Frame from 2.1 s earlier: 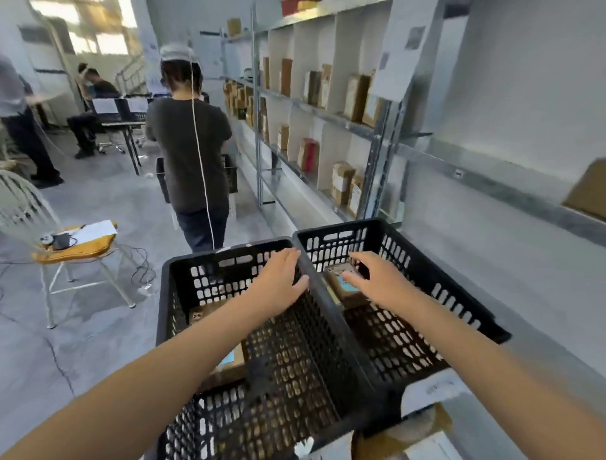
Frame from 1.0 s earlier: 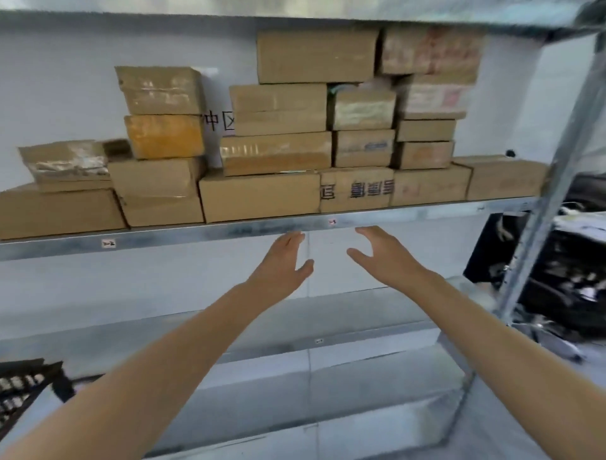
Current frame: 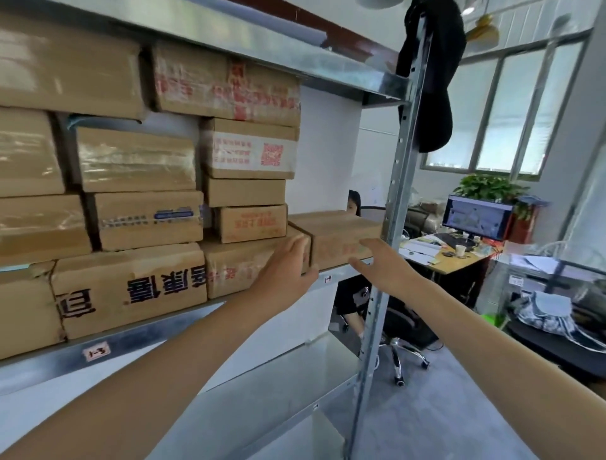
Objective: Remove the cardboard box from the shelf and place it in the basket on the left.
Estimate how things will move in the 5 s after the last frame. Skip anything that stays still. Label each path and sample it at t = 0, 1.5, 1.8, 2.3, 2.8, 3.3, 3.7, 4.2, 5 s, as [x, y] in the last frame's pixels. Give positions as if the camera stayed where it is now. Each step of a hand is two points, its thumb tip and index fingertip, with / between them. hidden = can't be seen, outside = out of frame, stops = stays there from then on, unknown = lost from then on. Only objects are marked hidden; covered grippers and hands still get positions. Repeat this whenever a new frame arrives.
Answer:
cardboard box with green and red print and a blue note: [336, 237] [365, 249] [374, 252] [391, 262] [313, 333] outside hidden hidden hidden
left hand: [315, 263]/[307, 240] [341, 228]/[337, 244] [344, 244]/[342, 259] [349, 275]/[343, 265] [247, 381]/[243, 376] unknown
right hand: [349, 258]/[358, 240] [391, 226]/[397, 236] [405, 235]/[394, 244] [428, 251]/[425, 243] [357, 300]/[344, 289] outside unknown

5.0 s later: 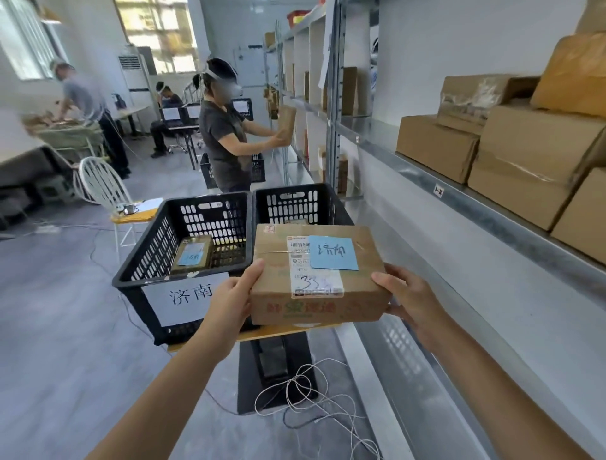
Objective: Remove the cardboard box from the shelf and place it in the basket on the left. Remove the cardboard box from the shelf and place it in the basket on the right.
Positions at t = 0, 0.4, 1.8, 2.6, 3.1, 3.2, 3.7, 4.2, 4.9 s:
cardboard box with green and red print and a blue note: [317, 273] [285, 257] [212, 227] [215, 234] [222, 240] [222, 241] [225, 245] stops
left hand: [266, 258]/[268, 279] [231, 251]/[234, 263] [150, 220]/[157, 221] [175, 220]/[179, 221] [186, 214]/[188, 214] [188, 214]/[191, 215] [194, 222]/[197, 223] [198, 219]/[203, 215] [193, 206]/[197, 195]
right hand: [371, 275]/[374, 266] [333, 249]/[329, 250] [219, 212]/[233, 225] [218, 225]/[229, 238] [222, 230]/[237, 244] [220, 235]/[236, 246] [236, 253]/[244, 253] [240, 244]/[246, 242] [221, 201]/[231, 192]

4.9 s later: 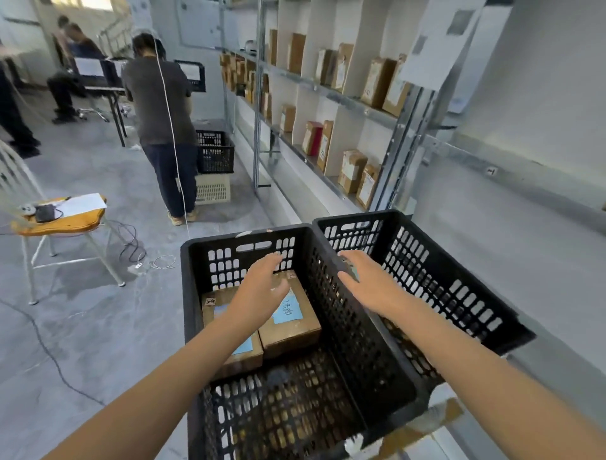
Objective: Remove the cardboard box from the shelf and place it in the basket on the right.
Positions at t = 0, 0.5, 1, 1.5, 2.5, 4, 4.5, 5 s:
left hand: [286, 279]/[282, 254] [546, 412]/[536, 353] unknown
right hand: [338, 271]/[340, 251] outside unknown

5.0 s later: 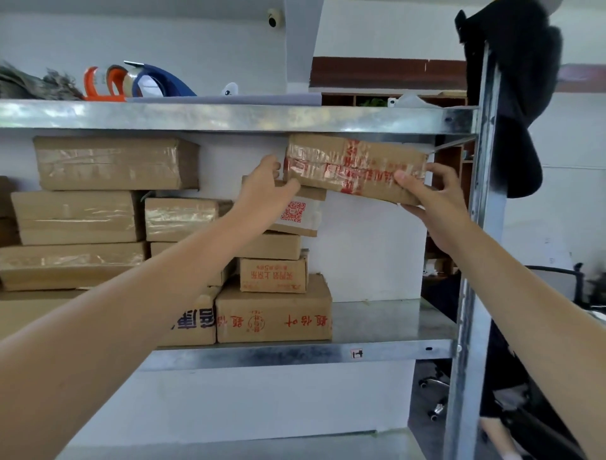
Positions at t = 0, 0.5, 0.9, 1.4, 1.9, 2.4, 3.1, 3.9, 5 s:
long cardboard box with red-printed tape and a yellow note: [355, 168] [376, 170] [336, 223] [55, 415] hidden hidden hidden hidden hidden
left hand: [296, 178]/[283, 155] [308, 179]/[314, 171] [264, 215]/[269, 192] outside unknown
right hand: [396, 178]/[416, 167] [423, 181]/[442, 167] [408, 231]/[397, 216] [207, 363]/[208, 321] outside outside outside unknown

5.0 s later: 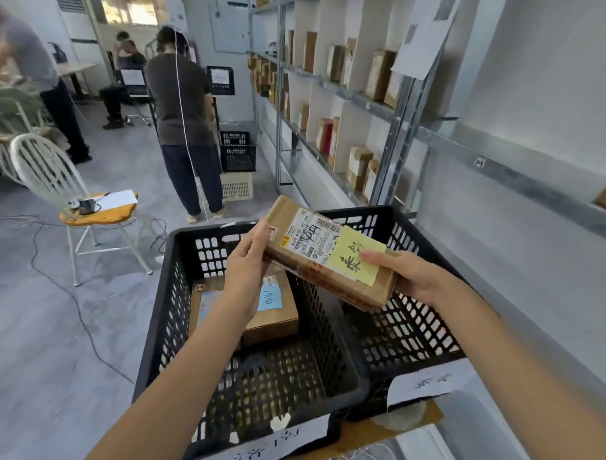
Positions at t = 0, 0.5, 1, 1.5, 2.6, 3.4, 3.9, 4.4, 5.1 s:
long cardboard box with red-printed tape and a yellow note: [329, 253] [391, 238] [400, 251] [394, 255] [390, 258] [387, 264] [385, 270] [387, 280] [387, 280]
left hand: [267, 227]/[275, 224] [321, 234]/[324, 226] [359, 247]/[359, 239] [354, 255]/[352, 247] [364, 277]/[373, 263] [384, 271]/[367, 242] [385, 279]/[365, 250] [367, 261]/[358, 252] [371, 250]/[364, 231]
right hand: [360, 258]/[355, 260] [415, 243]/[408, 249] [409, 256]/[410, 271] [405, 259]/[402, 272] [396, 266]/[403, 278] [391, 274]/[390, 286] [386, 288]/[402, 304] [393, 275]/[389, 280] [414, 249]/[409, 232]

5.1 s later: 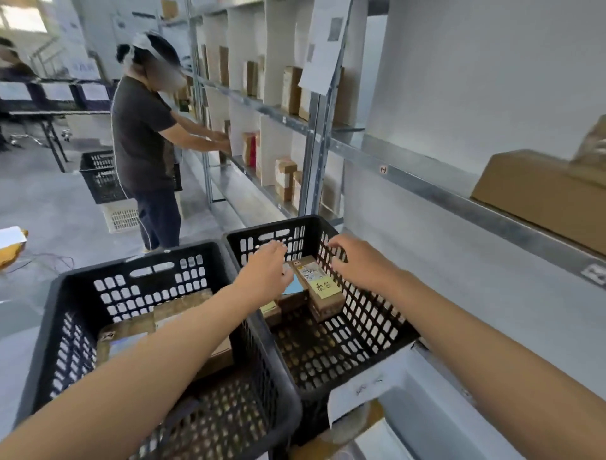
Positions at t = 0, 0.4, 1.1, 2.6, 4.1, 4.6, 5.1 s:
left hand: [292, 266]/[284, 247] [345, 286]/[343, 251] outside unknown
right hand: [332, 259]/[326, 243] [404, 290]/[403, 266] outside unknown

